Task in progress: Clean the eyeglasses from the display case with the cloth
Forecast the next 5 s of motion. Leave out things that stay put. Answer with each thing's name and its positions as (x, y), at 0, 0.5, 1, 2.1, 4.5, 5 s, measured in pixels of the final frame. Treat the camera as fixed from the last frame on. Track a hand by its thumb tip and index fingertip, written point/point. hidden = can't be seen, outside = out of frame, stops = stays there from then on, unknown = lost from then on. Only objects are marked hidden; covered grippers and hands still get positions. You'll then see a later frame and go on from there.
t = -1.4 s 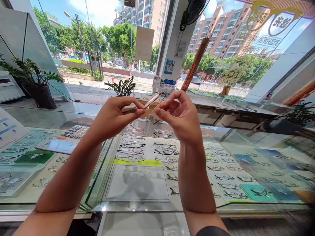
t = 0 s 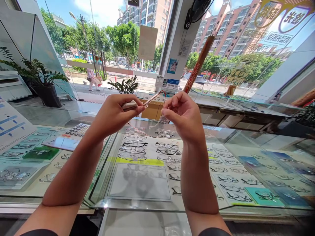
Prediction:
thin metal-framed eyeglasses: (154, 108) (152, 103) (146, 97) (151, 95) (160, 98) (160, 98)
beige cleaning cloth: (129, 106) (129, 104) (127, 100) (132, 113) (133, 155) (133, 155)
small white spray bottle: hidden hidden hidden hidden (106, 129) (117, 123)
left hand: (146, 109)/(142, 113) (146, 109)/(141, 113) (143, 101)/(138, 105) (152, 101)/(143, 105) unknown
right hand: (161, 110)/(176, 106) (170, 103)/(182, 103) (169, 106)/(174, 111) (135, 113)/(139, 103) (158, 104)/(150, 106) (158, 104)/(151, 107)

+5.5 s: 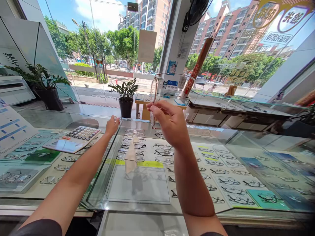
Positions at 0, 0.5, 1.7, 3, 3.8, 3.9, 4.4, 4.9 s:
thin metal-framed eyeglasses: (154, 100) (149, 102) (138, 135) (150, 130) (150, 129) (150, 129) (150, 130) (153, 129)
beige cleaning cloth: (131, 156) (131, 156) (131, 156) (131, 156) (131, 156) (131, 156) (131, 157) (132, 148)
small white spray bottle: (116, 121) (115, 124) (116, 142) (102, 128) (103, 128) (104, 131) stops
left hand: (119, 119)/(118, 120) (123, 117)/(119, 119) (126, 130)/(124, 145) (108, 127)/(105, 125) (110, 128)/(99, 120) (109, 127)/(96, 118) (134, 143)/(130, 144) (134, 138)/(136, 133)
right hand: (152, 106)/(145, 110) (148, 107)/(141, 110) (139, 138)/(135, 144) (152, 129)/(145, 133) (151, 129)/(145, 133) (152, 129)/(145, 133) (151, 129)/(145, 134) (154, 128)/(148, 131)

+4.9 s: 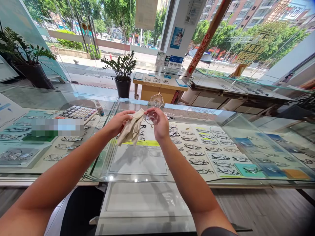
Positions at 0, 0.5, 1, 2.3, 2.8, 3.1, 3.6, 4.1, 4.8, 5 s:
thin metal-framed eyeglasses: (155, 108) (152, 110) (147, 110) (145, 110) (141, 107) (137, 104) (140, 105) (138, 107) (141, 110) (144, 111)
beige cleaning cloth: (132, 127) (136, 130) (138, 130) (138, 133) (139, 130) (134, 124) (133, 125) (137, 127) (137, 130) (137, 130)
left hand: (133, 119)/(135, 113) (139, 118)/(139, 120) (140, 120)/(141, 121) (144, 124)/(143, 129) (140, 119)/(141, 120) (134, 114)/(135, 114) (135, 115)/(136, 114) (139, 118)/(140, 118) (141, 122)/(144, 122) (142, 122)/(144, 126)
right hand: (156, 107)/(149, 111) (153, 108)/(147, 112) (147, 110)/(140, 116) (145, 111)/(140, 117) (145, 111)/(142, 112) (142, 116)/(142, 122) (143, 113)/(144, 118) (148, 109)/(145, 114) (146, 111)/(139, 113) (144, 113)/(139, 115)

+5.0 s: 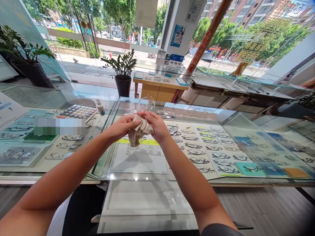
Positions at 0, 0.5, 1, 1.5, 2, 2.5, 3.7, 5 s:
thin metal-framed eyeglasses: (145, 109) (145, 109) (144, 110) (144, 109) (143, 110) (142, 110) (139, 114) (145, 112)
beige cleaning cloth: (139, 129) (139, 131) (140, 131) (139, 131) (139, 130) (138, 130) (135, 122) (134, 121)
left hand: (143, 121)/(145, 125) (144, 121)/(144, 126) (146, 129)/(145, 127) (147, 128)/(144, 127) (142, 116)/(140, 125) (147, 127)/(144, 125) (130, 104)/(137, 111) (125, 101)/(136, 102)
right hand: (145, 112)/(140, 114) (141, 114)/(137, 117) (144, 112)/(140, 116) (144, 112)/(138, 116) (143, 113)/(138, 114) (143, 113)/(138, 115) (141, 117)/(139, 121) (148, 112)/(145, 115)

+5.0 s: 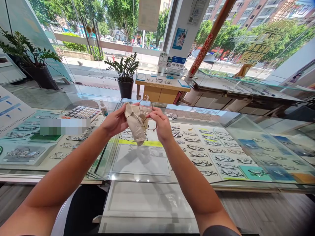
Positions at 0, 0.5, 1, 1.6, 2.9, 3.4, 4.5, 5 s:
thin metal-framed eyeglasses: (147, 113) (145, 110) (153, 104) (144, 112) (146, 116) (142, 121) (140, 121) (139, 122)
left hand: (127, 103)/(139, 103) (126, 102)/(139, 102) (131, 106)/(142, 106) (127, 103)/(139, 105) (132, 108)/(138, 111) (136, 113)/(140, 111) (140, 117)/(138, 109) (140, 117)/(138, 113)
right hand: (150, 113)/(147, 117) (149, 113)/(145, 119) (156, 108)/(152, 114) (145, 115)/(144, 120) (148, 115)/(146, 119) (142, 118)/(140, 122) (147, 114)/(146, 116) (154, 112)/(155, 115)

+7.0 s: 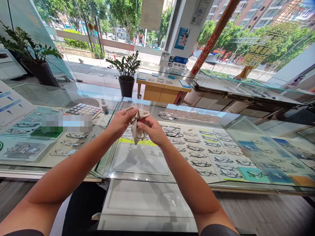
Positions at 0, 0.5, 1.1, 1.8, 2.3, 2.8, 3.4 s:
left hand: (138, 109)/(140, 115) (137, 118)/(140, 115) (142, 121)/(140, 117) (136, 109)/(135, 113) (135, 107)/(139, 114) (140, 114)/(140, 115) (139, 110)/(138, 113)

